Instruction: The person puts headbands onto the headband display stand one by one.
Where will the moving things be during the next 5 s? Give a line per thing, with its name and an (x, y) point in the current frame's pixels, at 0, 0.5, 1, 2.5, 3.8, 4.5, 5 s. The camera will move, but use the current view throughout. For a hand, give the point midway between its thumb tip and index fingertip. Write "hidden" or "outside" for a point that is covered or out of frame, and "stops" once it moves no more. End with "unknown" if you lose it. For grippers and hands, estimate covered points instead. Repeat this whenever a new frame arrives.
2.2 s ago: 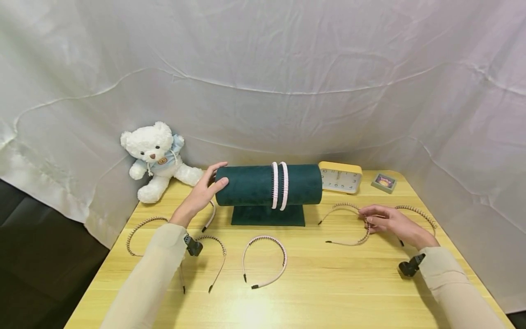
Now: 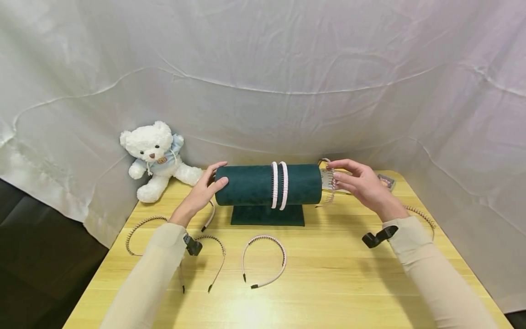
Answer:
pink and dark braided headband: (328, 183) (321, 182) (316, 184) (300, 186) (294, 186) stops
right hand: (333, 171) (323, 168) (318, 171) (301, 174) (302, 171) (358, 168) (395, 176)

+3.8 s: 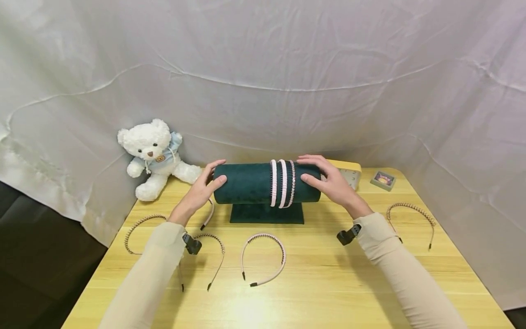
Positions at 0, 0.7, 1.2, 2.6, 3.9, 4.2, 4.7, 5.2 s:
pink and dark braided headband: (411, 223) (411, 223) (411, 223) (411, 223) (397, 217) stops
right hand: (301, 169) (357, 166) (394, 174) (409, 207) (408, 211) (408, 211) stops

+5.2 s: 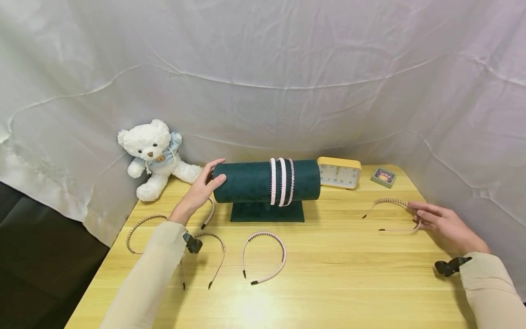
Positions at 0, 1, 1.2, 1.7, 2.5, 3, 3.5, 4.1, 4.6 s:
pink and dark braided headband: (394, 215) (387, 218) (387, 218) (384, 212) (380, 194) (369, 185) (343, 183) (323, 181) (318, 181)
right hand: (413, 208) (410, 215) (411, 214) (411, 206) (396, 184) (380, 174) (350, 172) (324, 171) (318, 168)

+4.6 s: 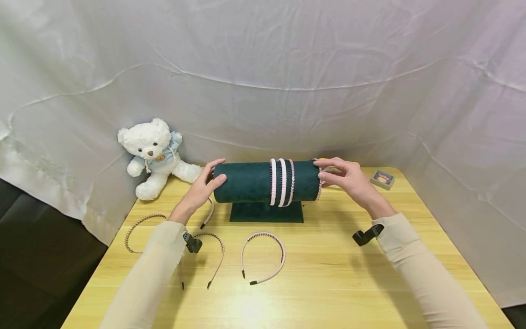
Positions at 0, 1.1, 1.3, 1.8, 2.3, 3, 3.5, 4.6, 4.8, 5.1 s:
pink and dark braided headband: (318, 182) (306, 183) (304, 183) stops
left hand: (226, 168) (226, 167) (226, 167) (226, 167) (226, 167) (221, 167) (207, 189) (189, 236) (190, 240) (191, 243)
right hand: (318, 169) (306, 168) (304, 170) (300, 171) (305, 169) stops

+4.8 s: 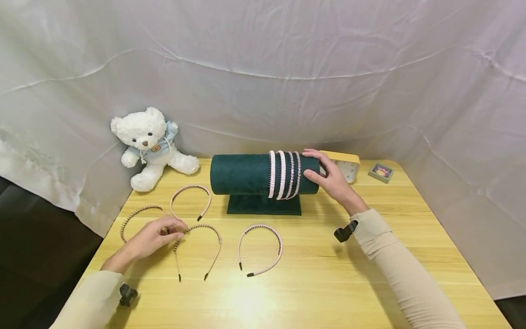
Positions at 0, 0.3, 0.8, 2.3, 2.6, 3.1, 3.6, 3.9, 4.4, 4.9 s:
pink and dark braided headband: (198, 249) (198, 248) (197, 248) (190, 247) (190, 246) (188, 245) (188, 245) (188, 244) (187, 241) (189, 238)
left hand: (187, 233) (188, 236) (191, 236) (183, 230) (181, 231) (180, 228) (179, 227) stops

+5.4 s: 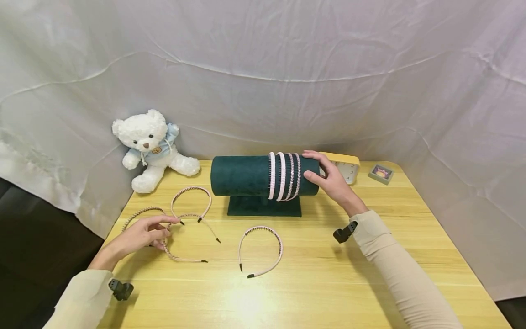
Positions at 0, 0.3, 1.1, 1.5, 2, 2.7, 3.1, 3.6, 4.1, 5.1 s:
pink and dark braided headband: (190, 238) (190, 238) (185, 221) (182, 203) (187, 187) (209, 179) (211, 177) (213, 177) (215, 177) (236, 178)
left hand: (176, 226) (176, 224) (175, 209) (172, 192) (183, 174) (208, 165) (213, 161) (217, 161) (216, 163) (238, 163)

